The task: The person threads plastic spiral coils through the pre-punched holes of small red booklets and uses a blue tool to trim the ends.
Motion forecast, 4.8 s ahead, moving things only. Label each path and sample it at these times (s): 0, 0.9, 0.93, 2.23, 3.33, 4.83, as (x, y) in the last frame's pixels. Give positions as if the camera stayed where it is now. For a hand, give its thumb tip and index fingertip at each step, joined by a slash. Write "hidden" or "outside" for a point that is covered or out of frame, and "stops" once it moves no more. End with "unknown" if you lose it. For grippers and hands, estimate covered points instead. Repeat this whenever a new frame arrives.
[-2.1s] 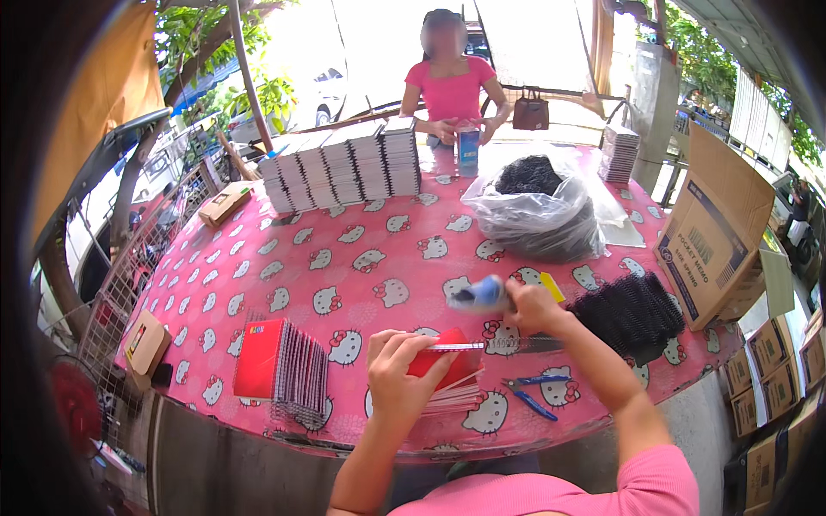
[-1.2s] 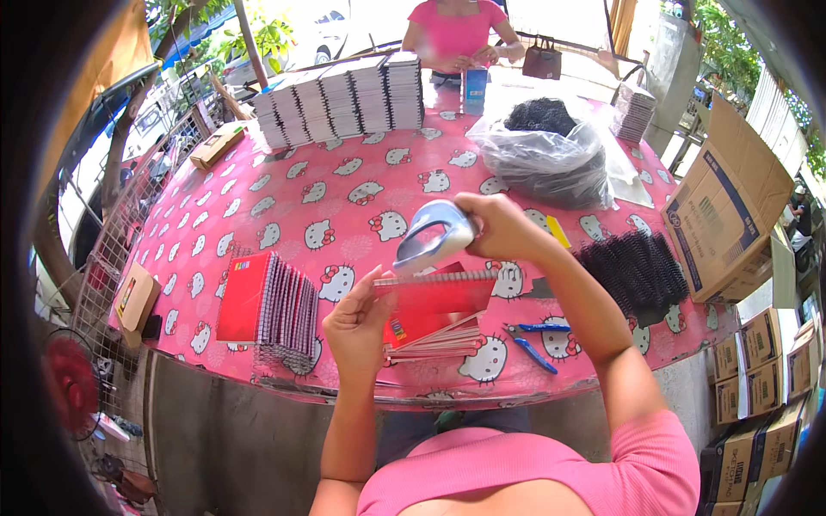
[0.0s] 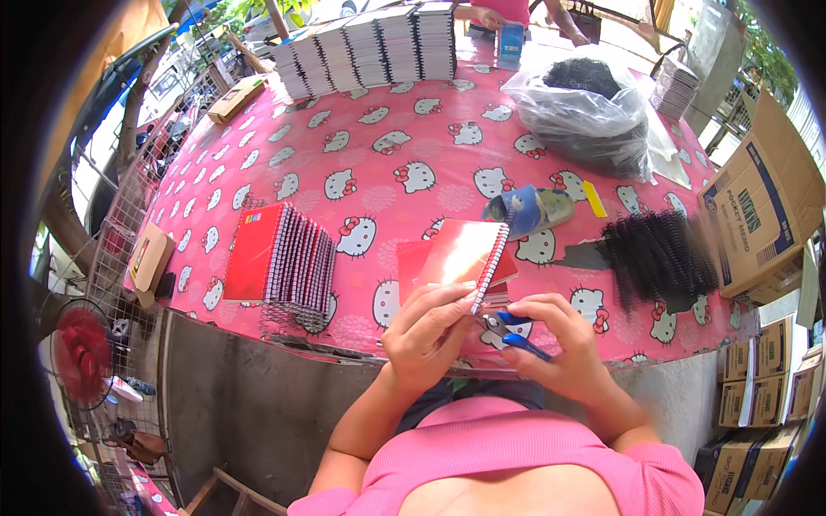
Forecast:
blue slide sandal: (529, 212) (529, 212) (529, 212) (529, 212) (529, 212) (525, 194)
blue-handled cutters: (514, 332) (557, 319) stops
small red booklet: (462, 261) (244, 254) (248, 253) stops
small red booklet: (416, 268) (416, 268) (416, 268) (480, 258) (479, 259) (471, 259)
black spiral coil: (490, 267) (221, 254) (225, 253) (230, 247) stops
black spiral coil: hidden hidden hidden (610, 229) (543, 250) (545, 251)
left hand: (470, 308)/(472, 297) (218, 283)/(216, 274) (219, 284)/(217, 271) (486, 245)/(478, 234) (485, 252)/(477, 237) (480, 249)/(465, 234)
right hand: (508, 351)/(515, 308) (546, 266)/(556, 245) (539, 252)/(549, 233) (602, 237)/(600, 222) (531, 255)/(523, 229) (544, 213)/(550, 186)

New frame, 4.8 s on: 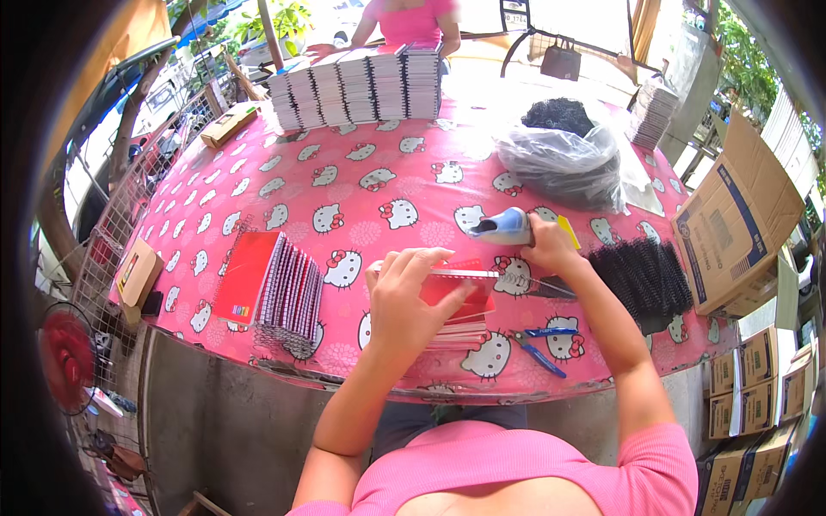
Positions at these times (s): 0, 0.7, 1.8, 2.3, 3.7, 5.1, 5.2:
blue slide sandal: (506, 228) (475, 228) (491, 254) stops
blue-handled cutters: (537, 346) (537, 346) (537, 346) (493, 361) (543, 348) stops
small red booklet: (454, 289) (452, 289) (439, 279) (446, 293) (252, 264) stops
small red booklet: (467, 310) (467, 310) (467, 310) (467, 310) (455, 299) stops
black spiral coil: (523, 281) (457, 271) (470, 283) (472, 301) (274, 266) stops
left hand: (463, 280)/(450, 266) (439, 276)/(414, 250) (442, 332)/(436, 326) (452, 342)/(446, 340) (465, 288)/(465, 276) (466, 286)/(459, 269) (465, 287)/(457, 269)
right hand: (524, 246)/(529, 220) (512, 238)/(498, 210) (534, 349)/(548, 310) (493, 370)/(487, 349) (542, 276)/(561, 261) (511, 291)/(502, 274) (503, 286)/(499, 270)

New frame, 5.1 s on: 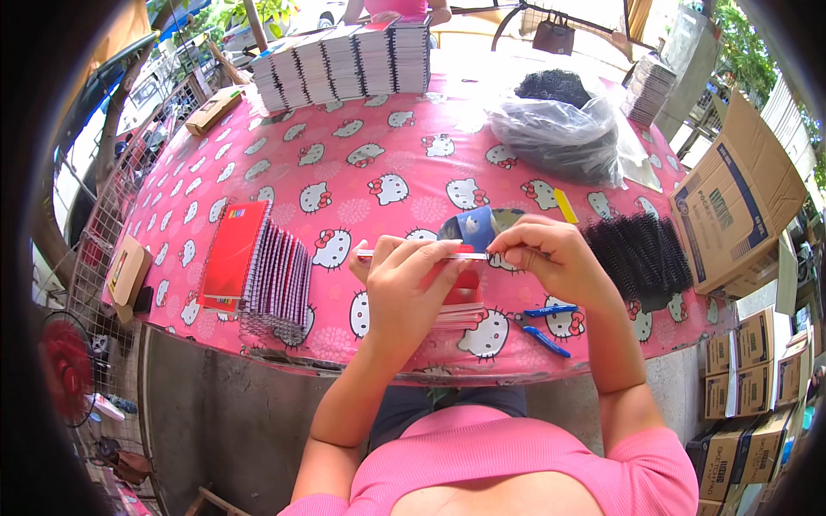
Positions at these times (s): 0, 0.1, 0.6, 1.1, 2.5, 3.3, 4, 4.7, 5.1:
blue slide sandal: (480, 227) (480, 227) (480, 227) (495, 194) (472, 198) (483, 231) stops
blue-handled cutters: (543, 325) (543, 325) (543, 325) (543, 325) (543, 325) (480, 332) (544, 311) stops
small red booklet: (445, 272) (444, 273) (439, 276) (445, 274) (444, 263) (435, 267) (226, 261) stops
small red booklet: (465, 295) (465, 295) (465, 295) (465, 295) (465, 295) (465, 295) (465, 295) (465, 295) (460, 257)
black spiral coil: (506, 257) (505, 258) (509, 260) (519, 274) (455, 239) (457, 274) (205, 256) stops
left hand: (458, 263)/(451, 245) (457, 264)/(448, 246) (460, 270)/(449, 251) (458, 270)/(439, 247) (402, 263)/(389, 244) (439, 316)/(435, 307) (192, 282)/(194, 282) (164, 341)/(162, 315) (364, 267)/(327, 229)
right hand: (506, 268)/(496, 250) (497, 263)/(492, 246) (483, 264)/(483, 249) (507, 224)/(514, 200) (495, 221)/(496, 196) (476, 350)/(477, 315) (480, 218)/(480, 210) (407, 195)/(430, 165) (483, 259)/(501, 243)

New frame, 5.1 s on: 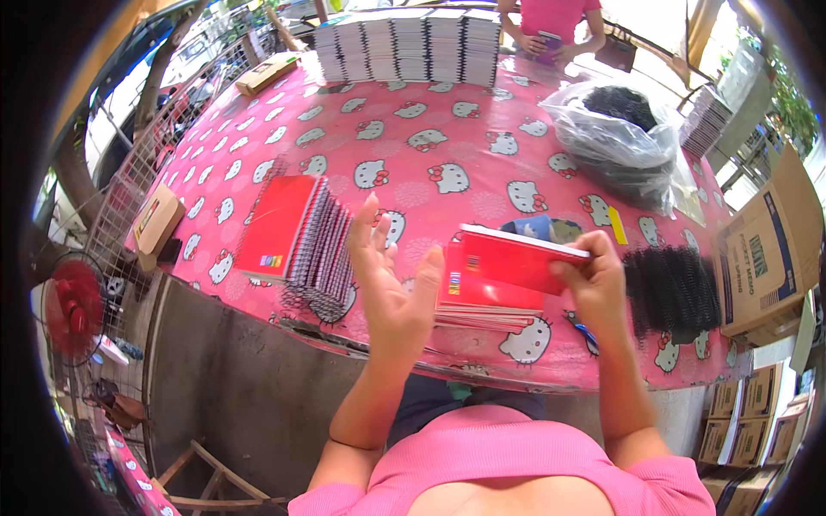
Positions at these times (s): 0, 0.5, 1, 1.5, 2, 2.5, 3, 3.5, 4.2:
blue slide sandal: (542, 231) (542, 231) (542, 231) (542, 231) (542, 231) (570, 235) (550, 210) (533, 203) (552, 240)
blue-handled cutters: (582, 330) (582, 330) (582, 330) (582, 330) (582, 330) (582, 330) (582, 330) (582, 330) (548, 336)
small red booklet: (519, 259) (535, 273) (530, 279) (528, 278) (520, 284) (521, 282) (516, 276) (504, 277) (495, 272)
black spiral coil: hidden (635, 269) (585, 272) (579, 270) (584, 281) (563, 277) (524, 257) (516, 254) (520, 274)
left hand: (432, 255)/(401, 210) (523, 262)/(519, 251) (531, 273)/(523, 255) (529, 270)/(524, 245) (524, 278)/(518, 247) (533, 272)/(524, 240) (489, 259)/(469, 233) (462, 265)/(458, 240) (507, 315)/(502, 306)
right hand: (542, 265)/(561, 252) (610, 282)/(621, 271) (573, 279)/(574, 256) (561, 271)/(565, 259) (565, 247)/(562, 219) (583, 238)/(579, 213) (561, 238)/(559, 209) (564, 222)/(563, 205) (539, 351)/(553, 314)

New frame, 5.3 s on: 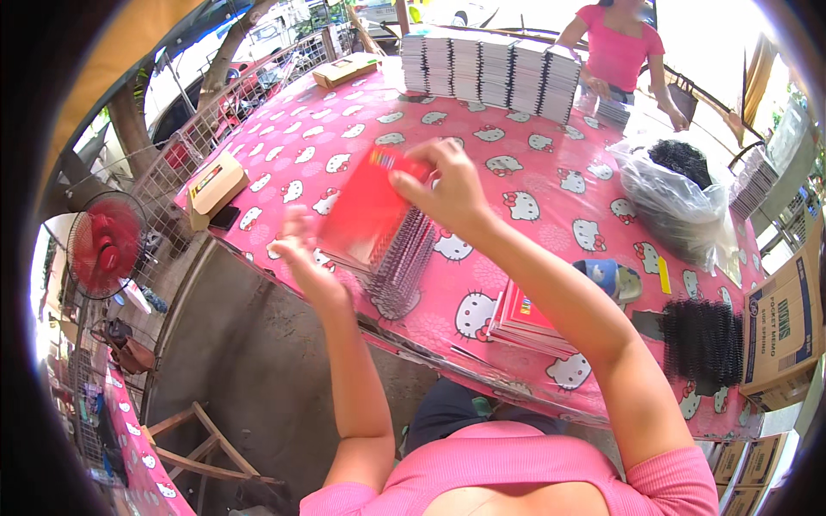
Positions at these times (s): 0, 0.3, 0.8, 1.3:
small red booklet: (529, 307) (529, 307) (586, 293) (583, 310)
left hand: (280, 237)/(303, 212) (285, 232)/(309, 219) (519, 285)/(486, 227) (582, 300)/(583, 289)
right hand: (413, 165)/(420, 144) (405, 177)/(415, 157) (595, 302)/(614, 295) (625, 317)/(647, 302)

